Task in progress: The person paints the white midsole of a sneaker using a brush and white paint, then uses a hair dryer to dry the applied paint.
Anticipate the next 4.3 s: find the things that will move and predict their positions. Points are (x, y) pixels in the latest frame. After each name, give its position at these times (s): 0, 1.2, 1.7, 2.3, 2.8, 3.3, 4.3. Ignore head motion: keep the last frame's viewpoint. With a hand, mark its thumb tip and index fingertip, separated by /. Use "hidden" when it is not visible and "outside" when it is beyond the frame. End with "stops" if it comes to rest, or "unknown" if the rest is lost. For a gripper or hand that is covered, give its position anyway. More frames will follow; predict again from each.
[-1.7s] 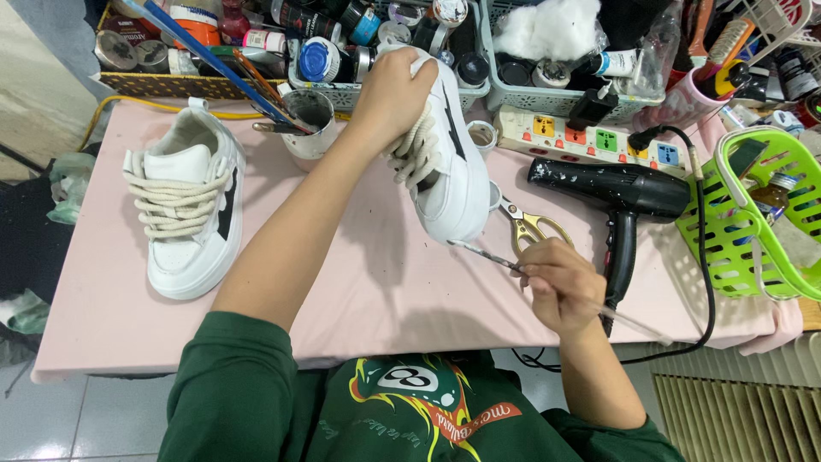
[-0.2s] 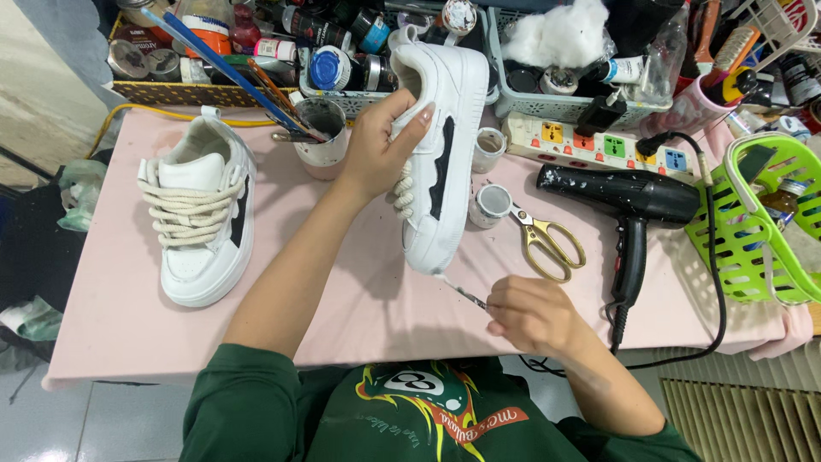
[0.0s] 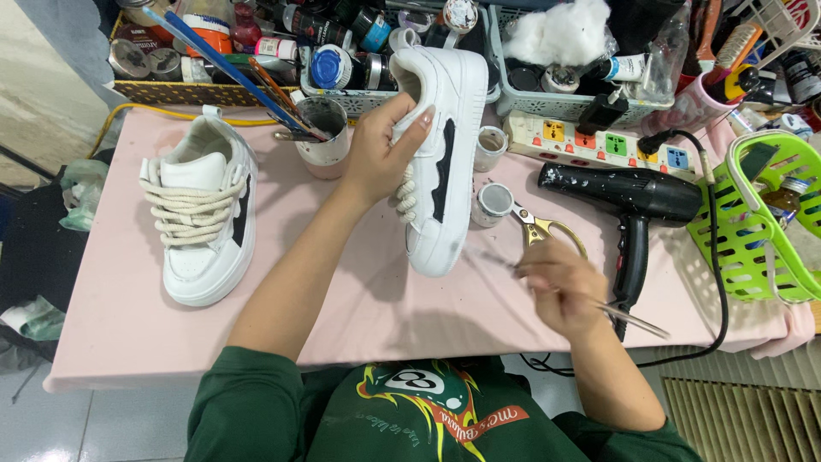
white sneaker with black side stripe: (439, 160) (412, 141) (409, 127) stops
thin long-handled paintbrush: (564, 291) (611, 209) (558, 302) (536, 295) (533, 290) (537, 300) (537, 303)
left hand: (428, 116)/(419, 129) (387, 99)/(380, 127) (381, 98)/(378, 126) (385, 103)/(381, 133) stops
right hand: (529, 275)/(537, 275) (624, 195)/(617, 207) (557, 300)/(551, 283) (526, 281)/(524, 274) (524, 282)/(523, 270) (520, 280)/(517, 274) (514, 278)/(517, 277)

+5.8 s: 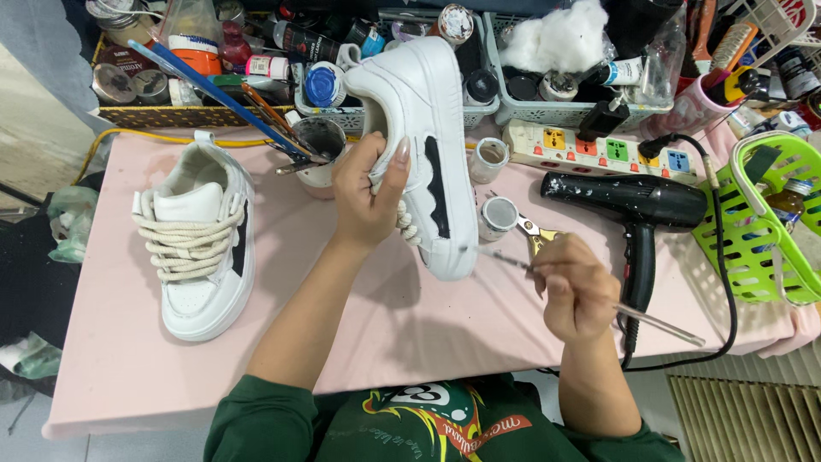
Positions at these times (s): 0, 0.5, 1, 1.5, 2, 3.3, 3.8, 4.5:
white sneaker with black side stripe: (426, 159) (431, 177) (434, 189) (431, 198) (427, 210) stops
thin long-handled paintbrush: (585, 296) (576, 290) (559, 288) (539, 296) (646, 198) (548, 267) (551, 271) (501, 316)
left hand: (404, 148)/(389, 169) (408, 150)/(400, 168) (411, 157)/(404, 171) (412, 163)/(410, 171) (425, 164)/(421, 174) (431, 181)/(414, 190) (431, 179)/(413, 188) (426, 172)/(417, 181)
right hand: (552, 273)/(553, 269) (544, 275)/(552, 281) (516, 274)/(528, 278) (496, 279)/(512, 282) (621, 180)/(619, 194) (524, 247)/(529, 252) (515, 252)/(522, 254) (471, 286)/(482, 290)

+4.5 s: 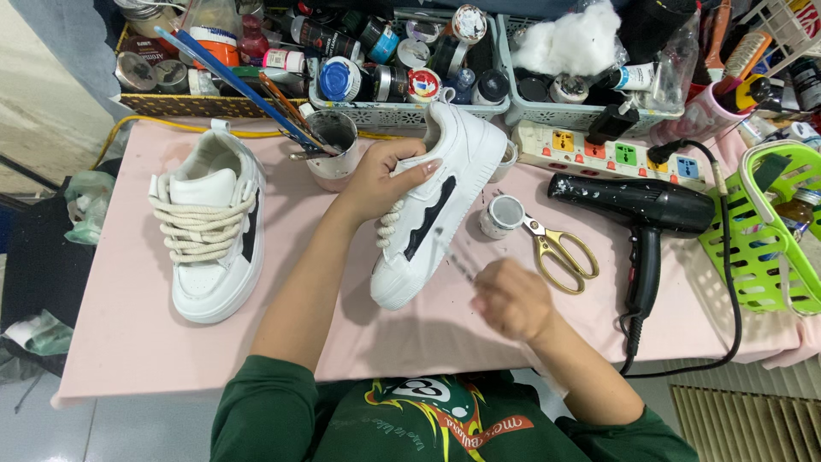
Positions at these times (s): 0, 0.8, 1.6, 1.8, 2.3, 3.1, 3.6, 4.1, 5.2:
thin long-handled paintbrush: (503, 312) (554, 249) (549, 202) (549, 201) (609, 221) (540, 240) (559, 227) (563, 247) (575, 239)
right hand: (474, 282)/(484, 286) (525, 238)/(528, 242) (534, 198)/(541, 198) (534, 197)/(542, 201) (607, 201)/(599, 222) (514, 238)/(520, 244) (532, 215)/(536, 221) (569, 239)/(573, 239) (548, 209)/(555, 212)

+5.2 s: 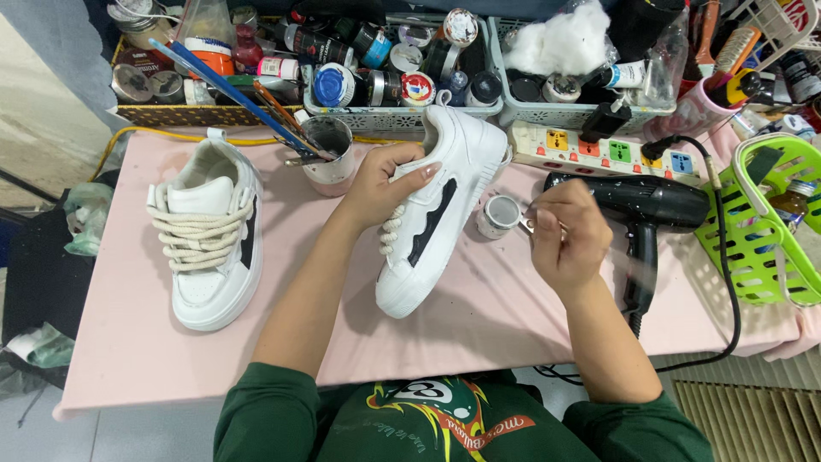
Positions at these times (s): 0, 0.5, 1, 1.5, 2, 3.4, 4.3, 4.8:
white sneaker with black side stripe: (435, 210) (432, 211) (434, 208) (427, 200) (421, 199) (416, 201) (413, 201) (401, 205)
thin long-handled paintbrush: (571, 235) (584, 221) (561, 257) (512, 344) (525, 338) (532, 312) (523, 279) (487, 337)
left hand: (433, 173)/(428, 180) (421, 165)/(417, 175) (424, 162)/(421, 170) (419, 146)/(416, 157) (408, 134)/(401, 153) (413, 138)/(401, 144) (412, 145)/(402, 152) (388, 147)/(378, 157)
right hand: (544, 207)/(551, 209) (541, 200)/(547, 210) (522, 234)/(531, 239) (483, 314)/(501, 321) (500, 315)/(509, 314) (504, 292)/(513, 293) (510, 270)/(509, 276) (459, 322)/(470, 329)

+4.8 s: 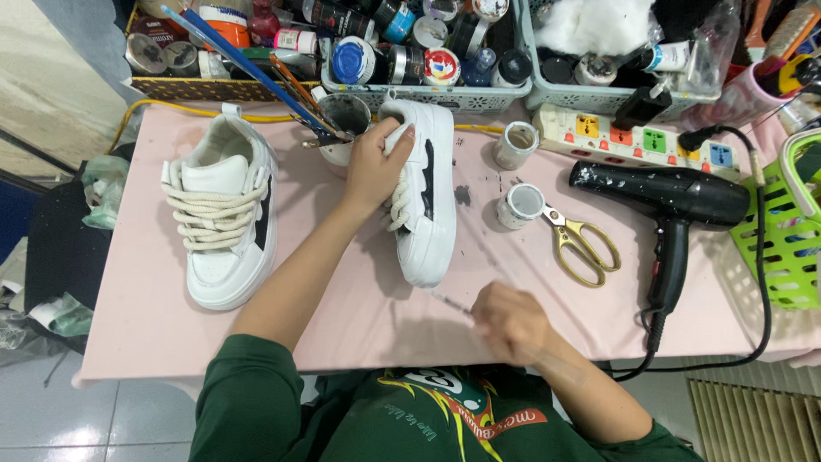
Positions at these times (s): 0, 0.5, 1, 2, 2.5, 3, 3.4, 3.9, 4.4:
white sneaker with black side stripe: (422, 193) (424, 192) (429, 195) (433, 197) (433, 197) (434, 200) stops
thin long-handled paintbrush: (505, 334) (525, 285) (542, 221) (539, 185) (545, 185) (546, 206) (529, 256) (538, 235) (548, 237)
left hand: (411, 131)/(400, 141) (417, 132)/(404, 147) (420, 142)/(420, 141) (426, 149)/(419, 153) (424, 152)/(417, 156) (423, 155)/(418, 158) (423, 155)/(419, 158) (423, 156)/(418, 158) (425, 159)/(415, 164)
right hand: (477, 317)/(489, 324) (507, 275)/(508, 280) (525, 211)/(526, 221) (520, 177)/(525, 185) (522, 174)/(529, 180) (515, 185)/(523, 193) (495, 247)/(514, 252) (502, 218)/(517, 227) (513, 223)/(529, 231)

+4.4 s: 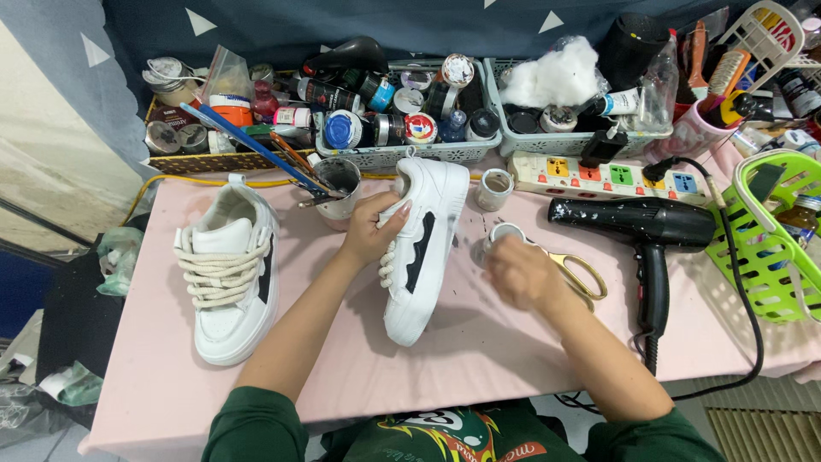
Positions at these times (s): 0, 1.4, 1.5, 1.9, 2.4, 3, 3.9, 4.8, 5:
thin long-handled paintbrush: (520, 271) (625, 226) (643, 215) (549, 230) (565, 218) (592, 217) (524, 243) (540, 224) (532, 266)
right hand: (487, 261)/(501, 267) (618, 214)/(613, 222) (638, 201)/(631, 212) (533, 223)/(540, 227) (552, 207)/(556, 221) (594, 209)/(590, 218) (499, 236)/(507, 246) (513, 210)/(520, 215) (497, 253)/(510, 249)

